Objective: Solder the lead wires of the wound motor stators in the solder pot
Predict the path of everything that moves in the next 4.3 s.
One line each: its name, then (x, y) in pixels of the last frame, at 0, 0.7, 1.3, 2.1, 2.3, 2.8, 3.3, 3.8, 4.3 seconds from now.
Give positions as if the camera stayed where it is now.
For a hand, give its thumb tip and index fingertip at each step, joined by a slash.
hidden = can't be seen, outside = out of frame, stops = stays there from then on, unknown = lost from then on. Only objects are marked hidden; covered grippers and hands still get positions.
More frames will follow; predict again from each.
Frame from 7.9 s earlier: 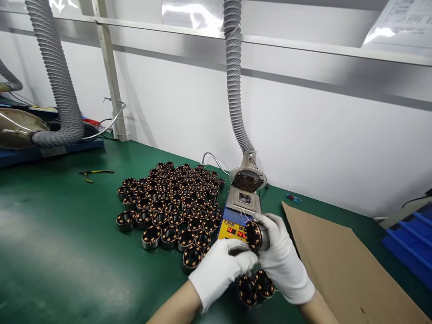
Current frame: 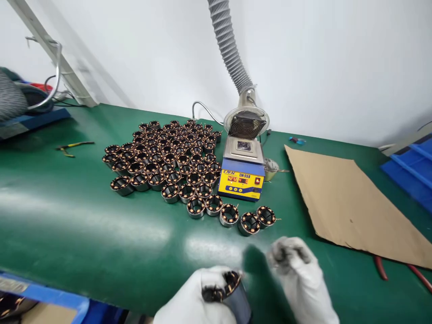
copper-wound motor stator: (228, 297) (233, 268) (236, 264) (230, 272) (235, 271) (230, 271) stops
left hand: (240, 303)/(242, 281) (220, 227)/(224, 239) (232, 275)/(225, 233) (223, 246)/(223, 247) (219, 238)/(214, 219) (222, 251)/(224, 251) (226, 248)/(227, 246) (230, 240)/(228, 239) (220, 243)/(224, 246)
right hand: (288, 249)/(285, 249) (241, 264)/(223, 263) (249, 251)/(229, 249) (233, 272)/(223, 253) (222, 278)/(233, 259) (216, 276)/(229, 259) (215, 278)/(233, 254) stops

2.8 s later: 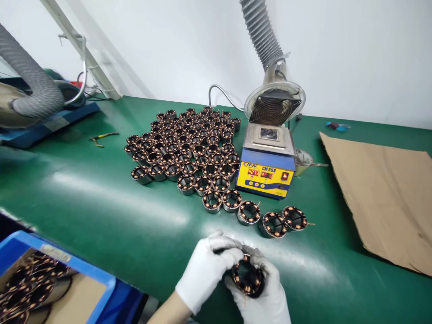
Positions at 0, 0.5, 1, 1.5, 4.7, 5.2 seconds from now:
copper-wound motor stator: (248, 275) (248, 276) (248, 277) (247, 274) (302, 112) (306, 155)
left hand: (240, 253)/(243, 253) (245, 251)/(246, 248) (250, 243)/(247, 241) (238, 245)/(243, 248) unknown
right hand: (232, 275)/(247, 260) (231, 276)/(252, 254) (231, 277)/(252, 254) (231, 276)/(251, 255) (301, 90)/(299, 98) (281, 159)/(303, 133)

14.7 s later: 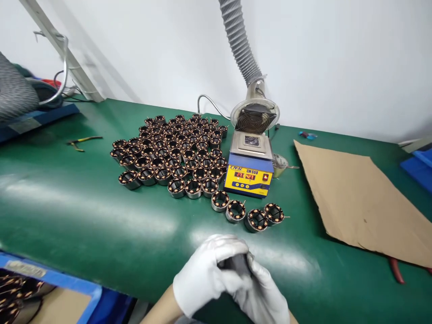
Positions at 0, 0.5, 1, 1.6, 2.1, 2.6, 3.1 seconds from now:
copper-wound motor stator: (236, 270) (234, 264) (241, 262) (236, 267) stops
left hand: (242, 281)/(251, 257) (237, 242)/(238, 238) (242, 298)/(244, 247) (233, 242)/(233, 235) (234, 237)/(236, 236) (218, 232)/(219, 232) (228, 244)/(226, 245)
right hand: (248, 257)/(235, 253) (243, 256)/(232, 252) (250, 246)/(225, 246) (245, 256)/(223, 259) (219, 272)/(233, 263) stops

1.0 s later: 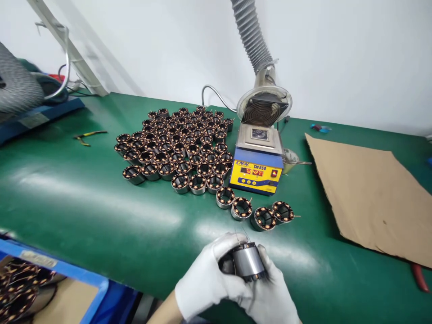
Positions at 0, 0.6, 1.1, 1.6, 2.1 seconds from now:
copper-wound motor stator: (247, 262) (242, 268) (238, 268) stops
left hand: (247, 299)/(250, 246) (239, 242)/(239, 234) (239, 237)/(241, 235) (222, 231)/(223, 230) (233, 244)/(230, 244)
right hand: (257, 246)/(230, 245) (251, 256)/(228, 259) (223, 271)/(238, 262) stops

